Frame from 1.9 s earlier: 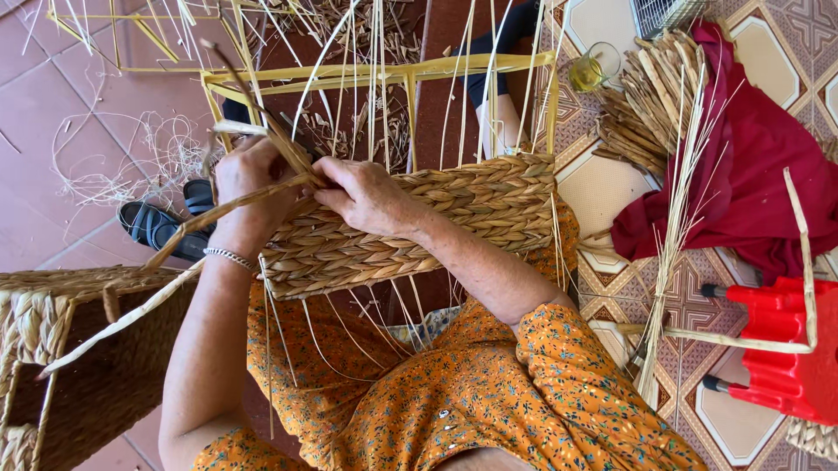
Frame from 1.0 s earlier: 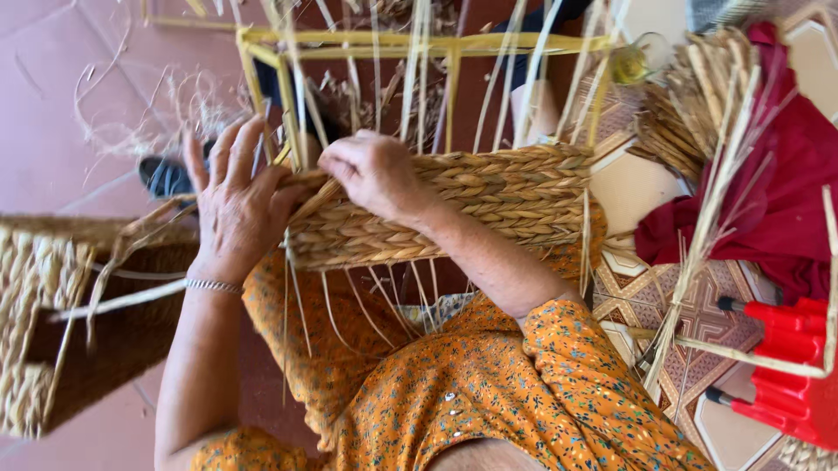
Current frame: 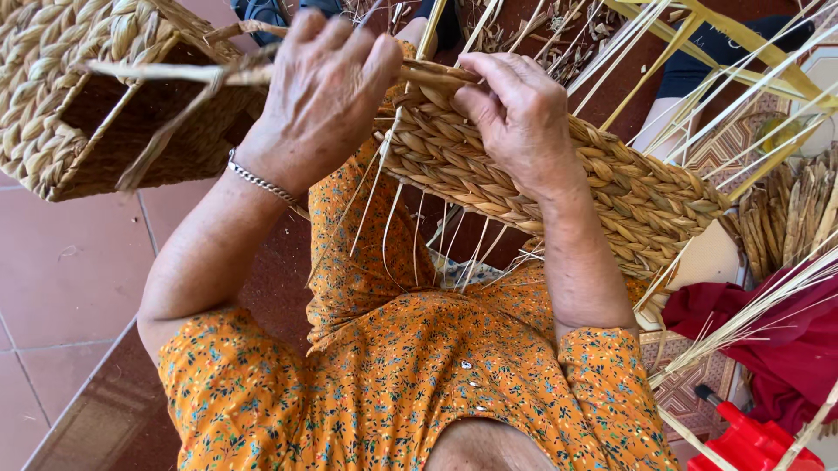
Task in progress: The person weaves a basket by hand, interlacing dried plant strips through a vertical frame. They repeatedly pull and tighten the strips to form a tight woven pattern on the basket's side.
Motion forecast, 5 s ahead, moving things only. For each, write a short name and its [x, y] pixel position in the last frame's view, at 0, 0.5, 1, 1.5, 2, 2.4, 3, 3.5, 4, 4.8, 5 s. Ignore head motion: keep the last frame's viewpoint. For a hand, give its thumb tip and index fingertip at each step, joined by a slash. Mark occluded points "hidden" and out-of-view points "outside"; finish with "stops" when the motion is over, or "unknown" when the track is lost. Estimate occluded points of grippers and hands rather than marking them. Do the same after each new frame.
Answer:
partly woven basket on yellow frame: [550, 170] [540, 172] [545, 169] [543, 168] [542, 180] [538, 173] [536, 172] [538, 166] [530, 178] [536, 167] [536, 167]
dried plant weaving strips: [386, 72] [473, 31] [387, 60] [400, 70] [406, 41] [454, 9] [421, 11] [377, 72] [345, 94] [412, 39] [399, 36]
left hand: [385, 71]/[384, 56] [468, 46]/[458, 30] [412, 52]/[418, 20] [402, 76]/[380, 47] [378, 30]/[384, 7] [414, 34]/[425, 16] [407, 2]/outside outside/[366, 3] [455, 106]/[454, 89] [413, 63]/[401, 41] [408, 40]/[393, 34]
right hand: [460, 85]/[463, 66] [481, 73]/[482, 67] [452, 63]/[450, 67] [454, 39]/[468, 26] [427, 60]/[430, 48] [453, 35]/[468, 14] [419, 52]/[425, 48] [484, 61]/[474, 58] [465, 45]/[454, 77] [448, 50]/[471, 59] [450, 47]/[478, 70]

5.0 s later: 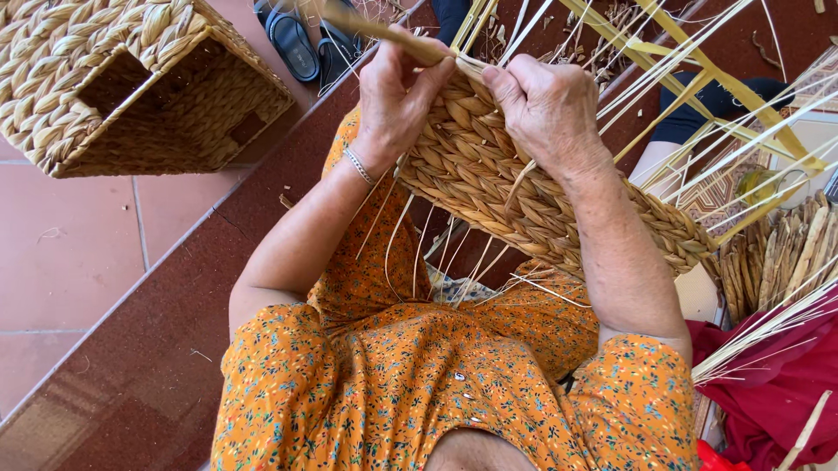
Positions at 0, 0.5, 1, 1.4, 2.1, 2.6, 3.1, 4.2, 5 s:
partly woven basket on yellow frame: [557, 190] [552, 188] [557, 193] [558, 193] [560, 196] [568, 185] [573, 192] [608, 213] [603, 213]
dried plant weaving strips: [439, 55] [445, 67] [489, 116] [503, 117] [493, 96] [459, 33] [419, 90] [511, 142] [504, 141]
left hand: [447, 60]/[434, 53] [433, 50]/[420, 49] [466, 35]/[476, 41] [469, 94]/[486, 71] [469, 50]/[471, 40] [470, 35]/[473, 33] [449, 89]/[454, 82] [497, 111]/[493, 87] [501, 134]/[507, 120]
right hand: [486, 71]/[508, 94] [490, 91]/[510, 118] [530, 91]/[502, 94] [508, 30]/[520, 8] [580, 151]/[555, 150] [714, 243]/[747, 239] [703, 207]/[727, 190] [511, 120]/[522, 117] [526, 121]/[546, 110]

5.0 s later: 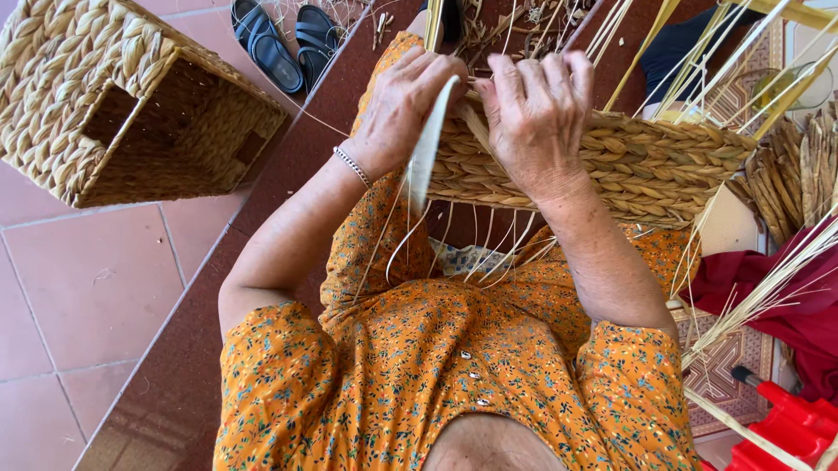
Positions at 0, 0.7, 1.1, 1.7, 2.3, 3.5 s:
dried plant weaving strips: [458, 105] [487, 120] [536, 102] [538, 101] [504, 111] [542, 143]
left hand: [455, 99]/[455, 82] [458, 66]/[468, 4] [471, 86]/[496, 70] [485, 81]/[491, 63] [481, 85]/[478, 71] [511, 122]/[531, 76]
right hand: [477, 79]/[494, 63] [511, 115]/[531, 104] [540, 97]/[556, 96] [587, 99]/[593, 104] [508, 106]/[531, 115] [542, 102]/[548, 104]

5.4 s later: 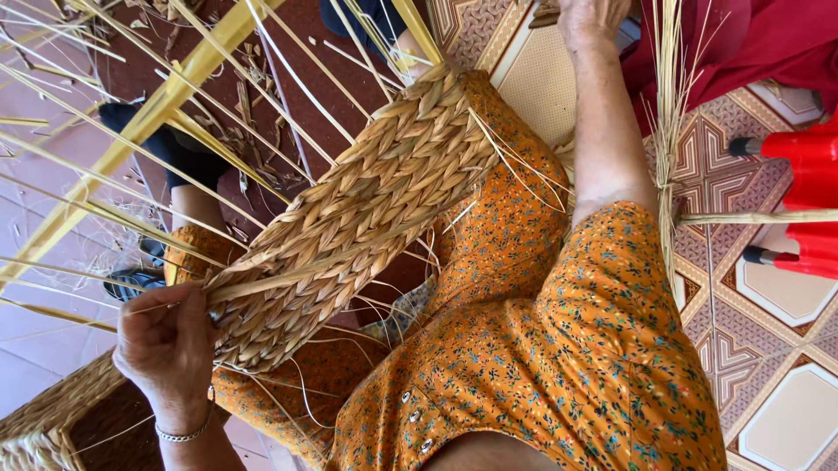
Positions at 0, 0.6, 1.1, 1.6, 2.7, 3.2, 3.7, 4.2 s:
partly woven basket on yellow frame: [347, 216] [308, 219] [297, 223] [298, 228] [294, 234] [311, 219] [334, 211] [336, 209]
dried plant weaving strips: [288, 275] [252, 252] [291, 188] [240, 246] [244, 200] [240, 218] [294, 228] [280, 245]
long dried plant strip: hidden [378, 154] [330, 165] [344, 193] [318, 233] [360, 223] [372, 213] [380, 220]
left hand: [193, 290]/[180, 292] [194, 265]/[181, 265] [222, 279]/[207, 276] [193, 238]/[129, 214] [195, 243]/[179, 238] [221, 240]/[201, 242] [203, 231]/[192, 240] [194, 243]/[190, 250]
right hand: outside/[572, 3] [279, 202]/[297, 183] [218, 235]/[222, 231] [259, 253]/[238, 235] [281, 166]/[280, 150] [246, 211]/[270, 190] unknown

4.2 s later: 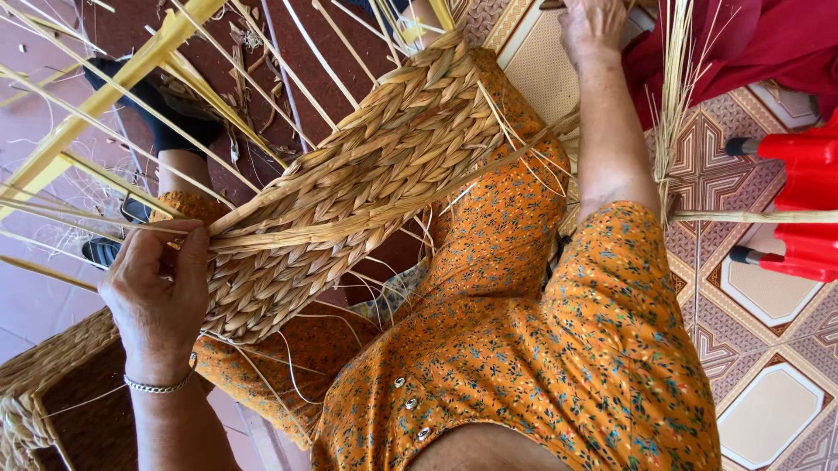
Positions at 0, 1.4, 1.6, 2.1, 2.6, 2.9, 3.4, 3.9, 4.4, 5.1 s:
partly woven basket on yellow frame: [347, 196] [297, 223] [296, 219] [298, 223] [306, 219] [290, 230] [307, 216] [321, 207] [316, 203] [306, 221]
dried plant weaving strips: [288, 233] [240, 244] [229, 245] [240, 235] [282, 219] [228, 217] [275, 186] [292, 186] [341, 140] [261, 170]
brown dried plant strip: hidden [340, 168] [332, 166] [331, 160] [349, 152] [364, 147] hidden hidden hidden hidden
left hand: [198, 229]/[194, 236] [212, 257]/[202, 253] [224, 268]/[210, 260] [203, 214]/[157, 204] [206, 209]/[208, 191] [242, 234]/[228, 200] [238, 211]/[218, 199] [232, 201]/[210, 204] [239, 168]/[207, 158] [273, 216]/[252, 181]
right hand: [569, 17]/outside [216, 224]/[222, 214] [220, 229]/[227, 221] [252, 226]/[242, 214] [310, 223]/[296, 207] [227, 206]/[220, 195] [282, 172]/[288, 157] [285, 182]/[297, 162] [468, 77]/[478, 50] [269, 145]/[265, 137]

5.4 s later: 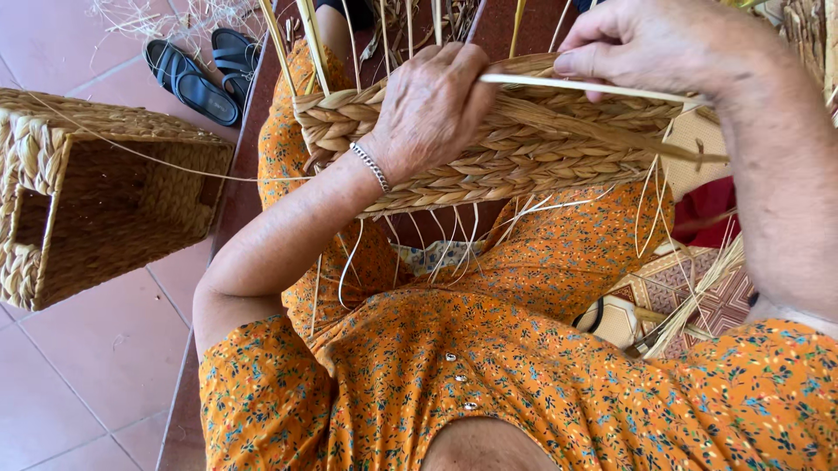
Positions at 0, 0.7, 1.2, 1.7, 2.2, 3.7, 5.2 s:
partly woven basket on yellow frame: [491, 137] [491, 141] [488, 138] [487, 136] [485, 144] [469, 146] [468, 132]
dried plant weaving strips: [550, 92] [498, 107] [522, 95] [546, 91] [542, 104] [532, 121] [558, 116]
left hand: [489, 86]/[476, 64] [468, 59]/[455, 18] [465, 74]/[488, 53] [481, 70]/[479, 50] [472, 72]/[474, 64] [253, 50]/[275, 62] [265, 14]/[273, 21]
right hand: [559, 72]/[559, 72] [502, 85]/[532, 94] [529, 115]/[545, 109] [738, 27]/[735, 6] [507, 39]/[487, 32] [589, 71]/[571, 109] [778, 150]/[743, 148]

